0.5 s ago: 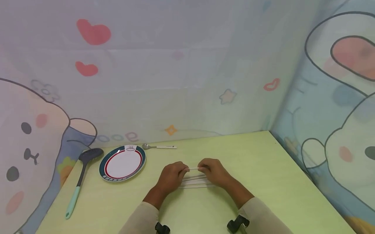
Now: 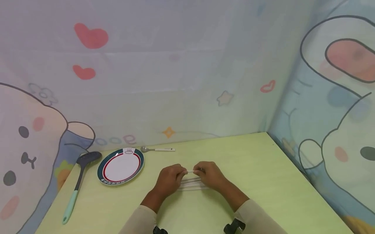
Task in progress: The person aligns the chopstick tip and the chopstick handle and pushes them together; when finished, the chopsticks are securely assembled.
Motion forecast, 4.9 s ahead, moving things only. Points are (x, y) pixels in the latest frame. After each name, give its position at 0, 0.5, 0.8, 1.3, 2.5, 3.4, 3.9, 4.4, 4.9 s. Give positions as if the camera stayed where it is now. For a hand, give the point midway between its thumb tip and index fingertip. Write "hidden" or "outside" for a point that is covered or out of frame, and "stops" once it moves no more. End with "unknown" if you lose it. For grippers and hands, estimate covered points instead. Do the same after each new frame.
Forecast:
left hand: (186, 169) (179, 170) (178, 172) (177, 172) (177, 167) (178, 168) (181, 171) (183, 170) (184, 169)
right hand: (192, 168) (200, 168) (200, 169) (201, 169) (198, 166) (197, 167) (193, 169) (193, 170) (195, 167)

